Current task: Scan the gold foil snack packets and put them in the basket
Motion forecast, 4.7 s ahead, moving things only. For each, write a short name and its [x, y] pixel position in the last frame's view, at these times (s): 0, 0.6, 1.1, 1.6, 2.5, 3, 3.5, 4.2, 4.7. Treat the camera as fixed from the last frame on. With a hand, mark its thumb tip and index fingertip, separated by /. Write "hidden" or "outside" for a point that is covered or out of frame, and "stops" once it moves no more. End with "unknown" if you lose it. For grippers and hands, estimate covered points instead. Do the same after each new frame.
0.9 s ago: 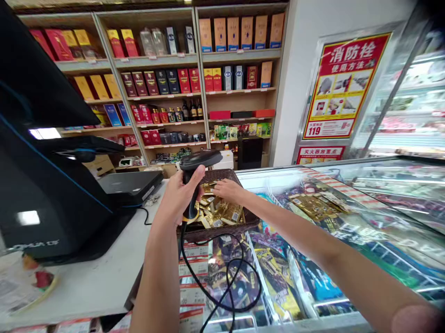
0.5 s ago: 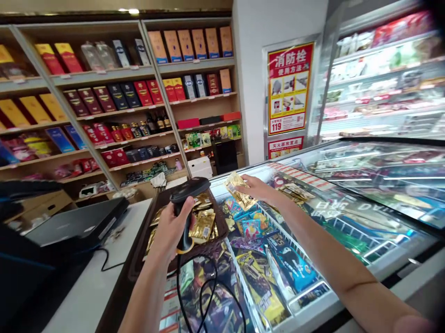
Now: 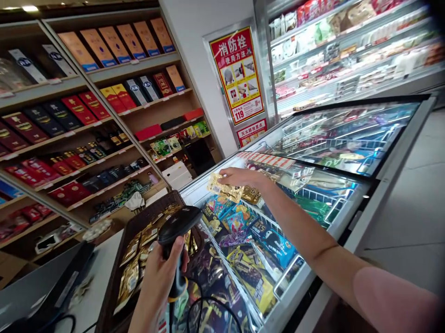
black handheld barcode scanner: [177, 235] [176, 235] [170, 234] [58, 286] [115, 251] [180, 233] [181, 235] [169, 233] [93, 268]
gold foil snack packet: [225, 188] [225, 190] [245, 182] hidden hidden hidden hidden hidden hidden
gold foil snack packet: hidden hidden hidden hidden [206, 206] [225, 192] [225, 194] [256, 170] hidden
left hand: [183, 238]/[181, 249] [183, 238]/[183, 257] [176, 235]/[174, 248] [70, 276]/[83, 282] [120, 254]/[131, 259] [185, 234]/[187, 239] [186, 239]/[186, 249] [176, 234]/[177, 250] [109, 263]/[105, 277]
right hand: [217, 182]/[217, 180] [216, 187]/[217, 186] [238, 185]/[238, 180] [211, 199]/[207, 195] [197, 201]/[205, 203] [215, 186]/[223, 189] [216, 188]/[224, 189] [256, 166]/[255, 164] [221, 187]/[222, 184]

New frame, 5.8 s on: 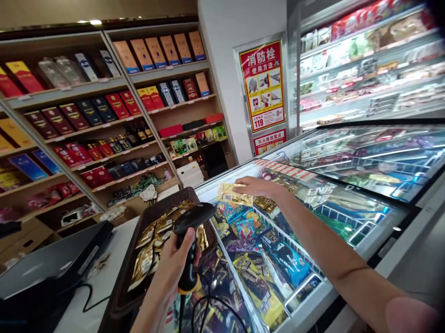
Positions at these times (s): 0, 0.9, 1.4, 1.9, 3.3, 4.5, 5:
black handheld barcode scanner: [191, 226] [197, 227] [174, 221] [121, 239] [192, 223] [193, 224] [155, 228]
gold foil snack packet: [235, 194] [238, 194] [274, 175] hidden hidden hidden hidden
gold foil snack packet: hidden hidden hidden hidden [236, 190] [248, 184] [261, 200]
left hand: [196, 227]/[196, 239] [205, 228]/[202, 244] [182, 224]/[180, 229] [137, 233]/[129, 245] [198, 224]/[196, 238] [199, 224]/[197, 236] [165, 232]/[159, 241]
right hand: [233, 191]/[236, 194] [235, 191]/[237, 191] [273, 173]/[278, 173] [254, 186]/[259, 182] [230, 186]/[234, 189] [245, 178]/[247, 181] [253, 187]/[254, 187]

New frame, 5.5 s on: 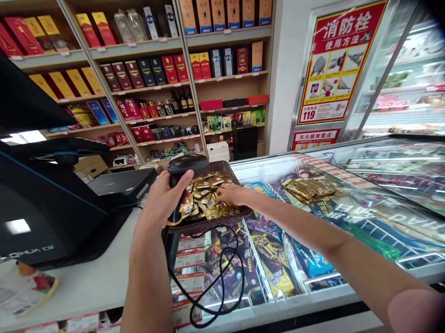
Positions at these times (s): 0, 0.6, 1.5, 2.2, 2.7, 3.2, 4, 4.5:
black handheld barcode scanner: [184, 172] [210, 172] [238, 177] [236, 177] [185, 172] [173, 173] [220, 174] [248, 185]
gold foil snack packet: [214, 197] [263, 168] [272, 168] [289, 166] [299, 190] hidden hidden hidden
gold foil snack packet: hidden hidden hidden hidden hidden [184, 206] [275, 175] [280, 176]
left hand: [189, 175]/[183, 182] [220, 173]/[213, 182] [249, 181]/[236, 189] [246, 180]/[234, 188] [197, 174]/[186, 184] [183, 173]/[177, 183] [229, 177]/[221, 185] [257, 192]/[245, 200]
right hand: [230, 196]/[216, 201] [261, 168]/[262, 164] [276, 172]/[273, 163] [296, 170]/[291, 162] [284, 172]/[284, 171] [173, 217]/[188, 210] [268, 160]/[266, 162] [272, 162]/[271, 164]

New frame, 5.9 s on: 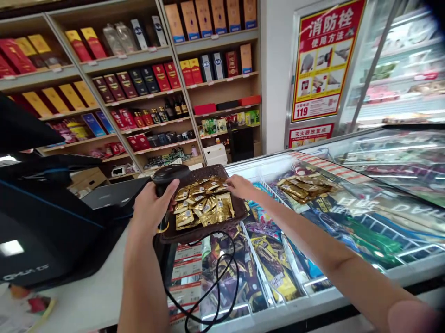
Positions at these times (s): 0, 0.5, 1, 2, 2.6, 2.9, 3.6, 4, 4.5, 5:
black handheld barcode scanner: [168, 180] [164, 181] [182, 182] [233, 189] [228, 187] [210, 183] [167, 182] [186, 176] [239, 188] [241, 189]
gold foil snack packet: hidden [199, 200] [219, 197] [267, 175] [291, 178] [292, 187] hidden hidden hidden hidden
gold foil snack packet: hidden hidden hidden hidden hidden hidden hidden [238, 174] [284, 170] [284, 172]
left hand: [180, 182]/[173, 190] [174, 183]/[172, 189] [193, 184]/[186, 192] [242, 199]/[233, 205] [236, 195]/[227, 206] [221, 187]/[210, 196] [175, 184]/[173, 191] [193, 180]/[190, 186] [247, 196]/[239, 201] [251, 196]/[242, 207]
right hand: [227, 187]/[227, 183] [199, 209]/[203, 202] [228, 188]/[226, 190] [266, 164]/[261, 156] [289, 165]/[285, 162] [294, 173]/[296, 170] unknown

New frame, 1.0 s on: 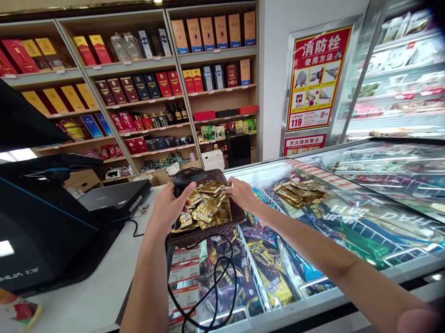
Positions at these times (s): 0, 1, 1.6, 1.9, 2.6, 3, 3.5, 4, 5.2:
black handheld barcode scanner: [186, 182] [233, 191] [229, 188] [212, 184] [170, 182] [189, 177] [238, 190] [241, 191] [154, 186]
gold foil snack packet: [218, 200] [265, 179] [287, 184] [288, 192] hidden hidden hidden hidden hidden
gold foil snack packet: hidden hidden hidden hidden hidden [238, 177] [281, 174] [281, 176] [276, 201]
left hand: [196, 185]/[189, 193] [242, 200]/[232, 206] [237, 196]/[227, 207] [222, 188]/[211, 197] [179, 185]/[174, 192] [196, 181]/[192, 187] [246, 198]/[238, 202] [250, 197]/[242, 208] [165, 185]/[159, 197]
right hand: [227, 191]/[225, 194] [264, 169]/[259, 161] [284, 172]/[281, 169] [290, 179]/[291, 176] unknown

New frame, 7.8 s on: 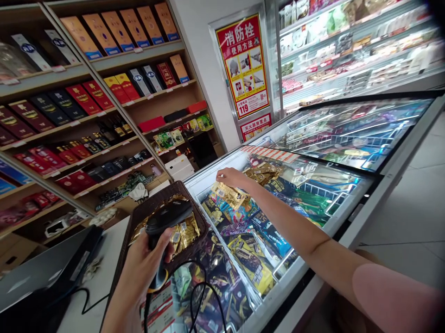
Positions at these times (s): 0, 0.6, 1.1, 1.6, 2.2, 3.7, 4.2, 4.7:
black handheld barcode scanner: [165, 224] [71, 263] [36, 283] [105, 246] [146, 228] [144, 229] [75, 259] [94, 247]
gold foil snack packet: [229, 194] [236, 202] [240, 207] [240, 207] hidden hidden hidden hidden
gold foil snack packet: hidden hidden hidden [168, 225] [204, 194] [239, 201] stops
gold foil snack packet: hidden hidden hidden hidden hidden hidden [169, 217] [175, 225]
left hand: [174, 228]/[170, 240] [81, 259]/[87, 269] [43, 281]/[68, 280] [114, 249]/[118, 255] [155, 232]/[153, 243] [153, 233]/[151, 243] [85, 255]/[97, 261] [100, 249]/[111, 252]
right hand: [217, 179]/[217, 181] [194, 209]/[197, 207] [132, 255]/[132, 252] [176, 215]/[179, 211] [196, 181]/[195, 181] [229, 187]/[227, 184] [169, 213]/[176, 206] [185, 210]/[179, 214]

